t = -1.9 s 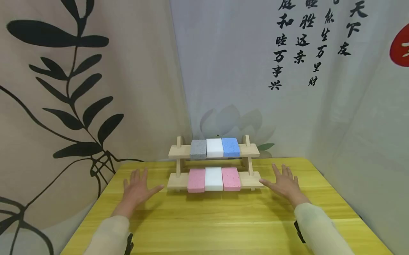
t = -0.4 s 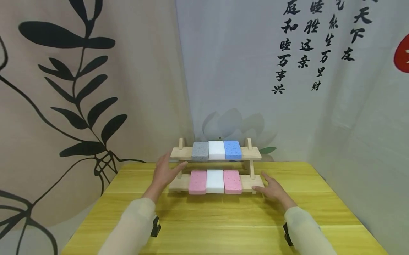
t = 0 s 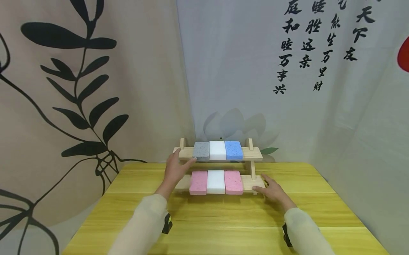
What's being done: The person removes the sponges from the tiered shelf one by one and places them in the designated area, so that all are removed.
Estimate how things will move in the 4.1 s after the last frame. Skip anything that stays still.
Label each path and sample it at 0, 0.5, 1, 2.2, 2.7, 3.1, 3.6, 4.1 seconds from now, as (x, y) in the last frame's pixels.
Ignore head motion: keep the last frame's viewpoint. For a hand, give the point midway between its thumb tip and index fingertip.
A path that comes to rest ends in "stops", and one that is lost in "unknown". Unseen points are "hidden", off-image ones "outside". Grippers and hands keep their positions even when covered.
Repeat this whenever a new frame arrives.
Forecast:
gray sponge: (201, 150) (201, 150) (201, 150) (202, 150) (201, 151) (201, 151) (195, 151) (184, 144)
left hand: (184, 153) (191, 153) (193, 153) (195, 154) (197, 154) (197, 155) (191, 156) (178, 150)

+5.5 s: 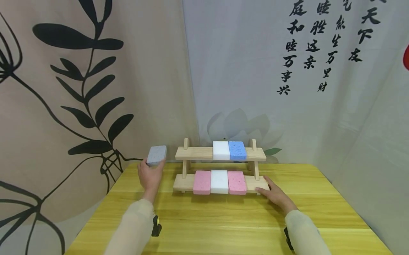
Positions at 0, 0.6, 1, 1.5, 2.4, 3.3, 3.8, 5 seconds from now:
gray sponge: (157, 155) (158, 165) (160, 170) (162, 176) (164, 180) stops
left hand: (152, 160) (153, 170) (155, 174) (156, 181) (156, 184) (153, 173) (160, 162) (199, 147)

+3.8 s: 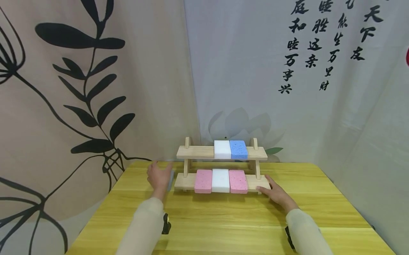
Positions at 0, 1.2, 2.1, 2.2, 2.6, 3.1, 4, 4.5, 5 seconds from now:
white sponge: (222, 149) (222, 149) (222, 149) (222, 149) (222, 149) (222, 149) (214, 146) (203, 142) (188, 138)
left hand: (162, 161) (200, 146) (218, 150) (219, 151) (220, 151) (220, 151) (210, 150) (199, 146) (184, 143)

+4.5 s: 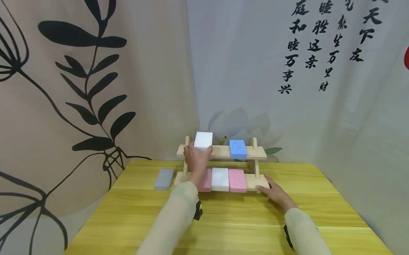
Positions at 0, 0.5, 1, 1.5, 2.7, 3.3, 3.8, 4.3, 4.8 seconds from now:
white sponge: (203, 141) (188, 137) (173, 136) (161, 140) (145, 161) (145, 170) (145, 174) (146, 176) (147, 177)
left hand: (199, 145) (184, 141) (169, 140) (155, 143) (139, 165) (138, 174) (139, 178) (140, 179) (141, 181)

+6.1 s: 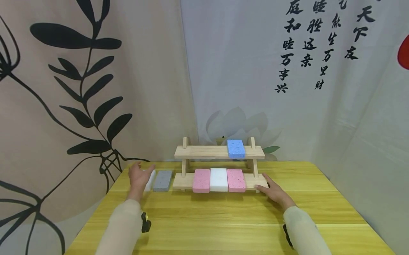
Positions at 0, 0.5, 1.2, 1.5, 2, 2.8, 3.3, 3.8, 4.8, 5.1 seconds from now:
blue sponge: (236, 149) (236, 149) (236, 149) (236, 149) (236, 149) (236, 149) (236, 148) (236, 148) (226, 146) (220, 144)
left hand: (143, 163) (161, 152) (186, 147) (194, 147) (209, 147) (228, 150) (232, 151) (234, 151) (222, 151) (216, 149)

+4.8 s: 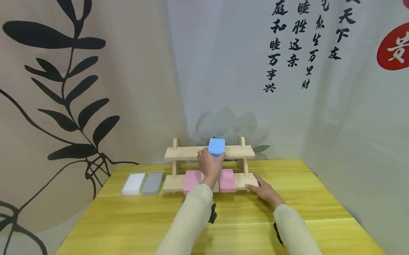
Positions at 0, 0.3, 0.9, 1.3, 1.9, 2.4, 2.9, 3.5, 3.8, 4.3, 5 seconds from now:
blue sponge: (217, 147) (211, 145) (197, 141) (183, 141) (160, 143) (143, 146) (127, 154) (117, 164) (113, 170) (112, 176) (114, 181)
left hand: (213, 152) (206, 150) (191, 146) (177, 146) (154, 148) (136, 151) (120, 158) (109, 168) (105, 173) (103, 180) (105, 185)

